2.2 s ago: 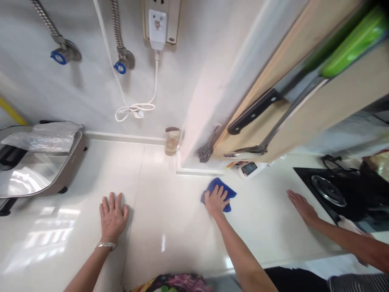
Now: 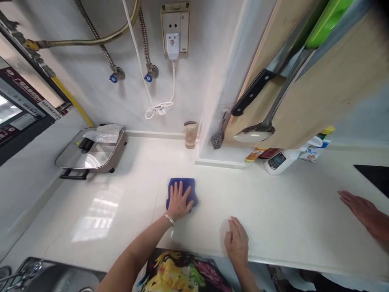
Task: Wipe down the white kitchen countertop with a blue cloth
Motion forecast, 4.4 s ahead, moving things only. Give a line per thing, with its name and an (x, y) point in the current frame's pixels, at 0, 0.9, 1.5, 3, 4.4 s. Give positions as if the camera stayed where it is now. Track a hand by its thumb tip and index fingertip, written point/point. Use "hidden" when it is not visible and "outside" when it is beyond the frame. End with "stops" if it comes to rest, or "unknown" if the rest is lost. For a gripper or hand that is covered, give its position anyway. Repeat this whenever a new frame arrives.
blue cleaning cloth: (182, 194) (126, 216) (153, 197) (172, 152) (180, 162)
left hand: (192, 202)/(190, 187) (136, 216)/(129, 205) (163, 202)/(161, 189) (180, 154)/(178, 146) (188, 164)/(188, 157)
right hand: (230, 233)/(229, 221) (231, 236)/(229, 221) (229, 235)/(228, 220) (227, 232)/(228, 218) (267, 225)/(278, 218)

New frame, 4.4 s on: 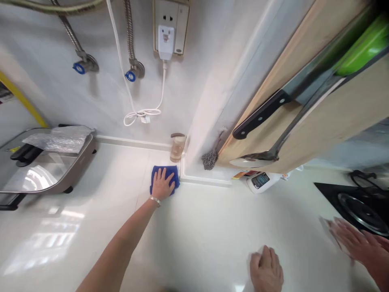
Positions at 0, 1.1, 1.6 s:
blue cleaning cloth: (165, 179) (191, 224) (218, 251)
left hand: (174, 182)/(174, 173) (203, 238)/(204, 220) (227, 275)/(234, 256)

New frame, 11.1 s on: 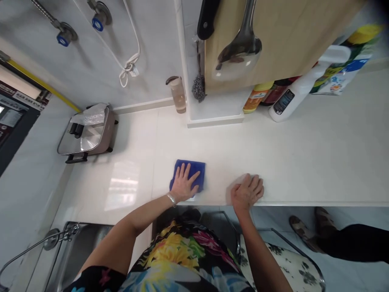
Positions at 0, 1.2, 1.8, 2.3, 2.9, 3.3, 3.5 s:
blue cleaning cloth: (188, 177) (121, 181) (169, 154) (174, 132) (185, 158) (209, 141) (222, 137)
left hand: (197, 187)/(199, 172) (132, 178)/(125, 172) (177, 157)/(175, 147) (184, 134)/(181, 126) (194, 164)/(195, 152) (218, 150)/(222, 139) (229, 147)/(235, 136)
right hand: (238, 185)/(248, 174) (256, 182)/(262, 173) (256, 179)/(265, 170) stops

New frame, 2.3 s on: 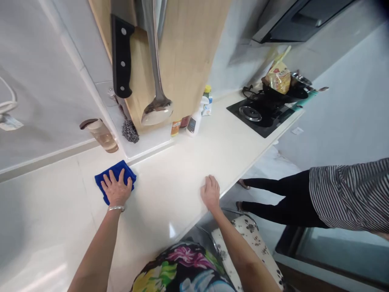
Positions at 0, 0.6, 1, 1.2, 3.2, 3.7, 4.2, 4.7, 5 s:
blue cleaning cloth: (115, 181) (141, 205) (159, 174) (167, 166) (99, 204) (94, 169) (93, 168) (135, 191) (168, 193)
left hand: (129, 178)/(122, 170) (154, 207)/(150, 192) (169, 180)/(168, 168) (176, 172)/(177, 161) (112, 200)/(109, 189) (105, 165)/(100, 158) (105, 163)/(99, 157) (148, 189)/(140, 179) (169, 191)/(162, 179)

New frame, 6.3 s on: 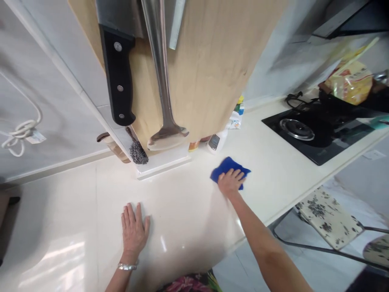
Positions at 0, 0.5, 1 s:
blue cleaning cloth: (230, 174) (167, 209) (228, 225)
right hand: (224, 174)/(234, 171) (160, 216)/(165, 198) (226, 232)/(225, 216)

